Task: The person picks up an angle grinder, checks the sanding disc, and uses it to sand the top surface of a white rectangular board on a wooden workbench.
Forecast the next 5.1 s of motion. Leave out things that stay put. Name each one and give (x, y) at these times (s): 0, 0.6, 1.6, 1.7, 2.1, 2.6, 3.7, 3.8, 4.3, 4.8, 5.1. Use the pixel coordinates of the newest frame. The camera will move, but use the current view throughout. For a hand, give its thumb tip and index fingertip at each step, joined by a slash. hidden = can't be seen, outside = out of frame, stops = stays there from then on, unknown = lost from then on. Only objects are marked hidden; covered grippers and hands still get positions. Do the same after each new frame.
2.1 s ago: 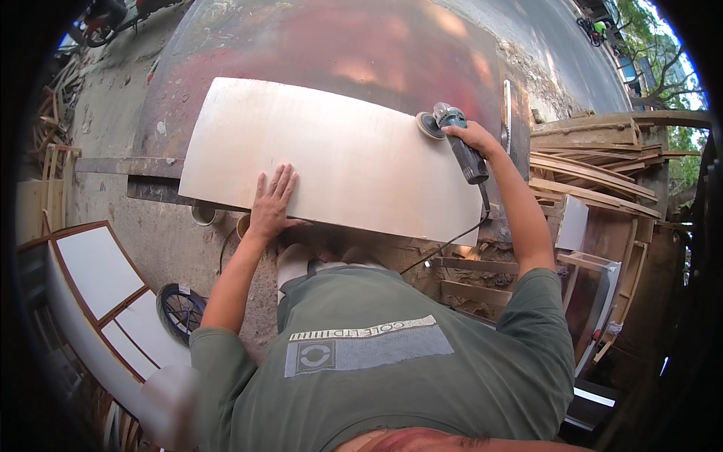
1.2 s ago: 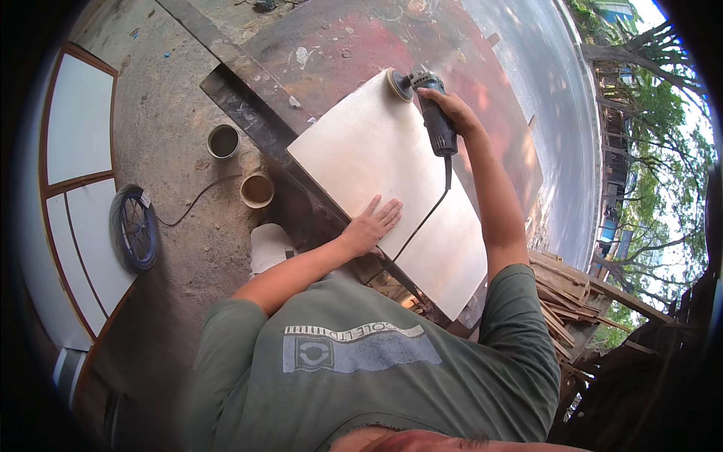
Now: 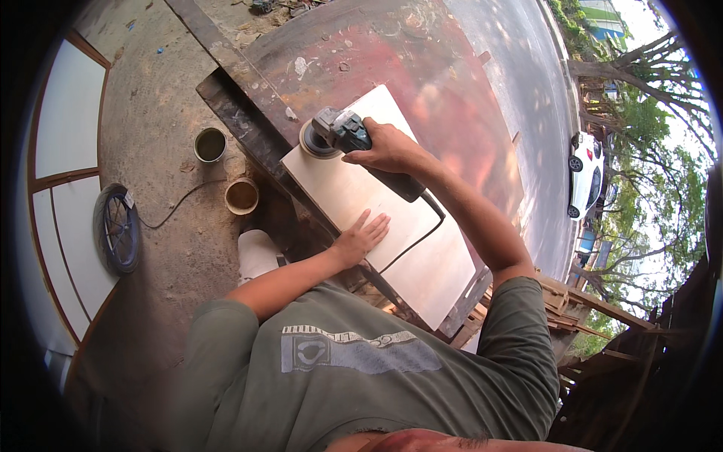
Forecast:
angle grinder with sanding disc: (359, 145) (405, 120) (457, 265) (460, 272) (457, 286) (410, 174) (446, 296) (445, 307) (409, 236) (335, 181) (398, 259)
left hand: (368, 259)/(388, 225) (362, 267)/(384, 229) (337, 144)/(329, 103) (334, 142)/(327, 102) (340, 145)/(332, 104) (334, 166)/(326, 124) (377, 162)/(380, 129) (380, 180)/(389, 151) (316, 94)/(305, 61) (331, 86)/(339, 59) (337, 134)/(340, 99)
right hand: (349, 161)/(367, 138) (389, 113)/(403, 113) (458, 258)/(463, 266) (461, 265)/(466, 274) (467, 277)/(461, 288) (407, 165)/(421, 172) (450, 288)/(449, 298) (450, 299)/(448, 308) (407, 232)/(419, 238) (318, 200)/(344, 189) (391, 260)/(404, 264)

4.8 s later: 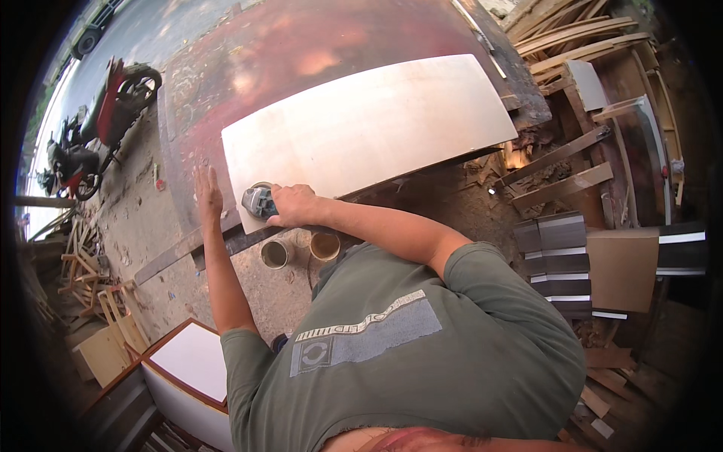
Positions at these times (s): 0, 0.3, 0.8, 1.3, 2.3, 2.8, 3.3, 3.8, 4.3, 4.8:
angle grinder with sanding disc: (267, 202) (379, 155) (510, 136) (362, 163) (354, 203) (474, 173) (493, 158) (471, 171) (549, 184) (557, 184)
left hand: (217, 177)/(201, 166) (259, 173)/(234, 165) (256, 173)/(232, 164) (268, 196)/(248, 180) (266, 179)/(236, 171) (258, 180)/(230, 173) (255, 181)/(228, 173) unknown
right hand: (273, 222)/(283, 192) (370, 166)/(394, 147) (499, 126)/(516, 134) (356, 176)/(379, 156) (357, 224)/(374, 196) (467, 185)/(489, 176) (483, 169)/(504, 164) (468, 187)/(486, 176) (559, 178)/(550, 182) (576, 192)/(558, 177)

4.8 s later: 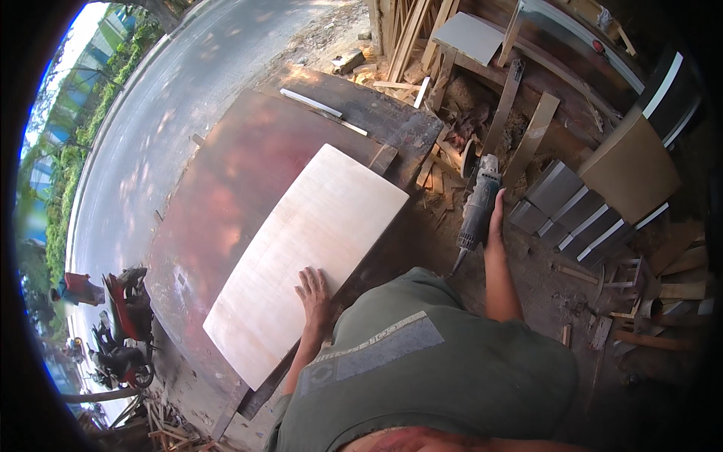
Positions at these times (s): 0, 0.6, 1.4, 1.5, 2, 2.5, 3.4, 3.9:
angle grinder with sanding disc: (479, 198) (412, 132) (406, 126) (402, 124) (402, 117) (394, 119) hidden hidden
white rectangular board: (299, 258) (249, 210) (246, 209) (247, 208) (245, 211) (237, 223) (287, 410) outside
left hand: (335, 299)/(318, 269) (220, 228)/(207, 237) (207, 215)/(193, 229) (207, 216)/(193, 230) (210, 216)/(196, 227) (202, 228)/(186, 248) outside outside
right hand: (505, 188)/(476, 189) (433, 124)/(404, 127) (406, 146)/(412, 148) (405, 140)/(412, 143) (402, 139)/(419, 134) (403, 152)/(424, 125) (376, 424)/(353, 415) outside

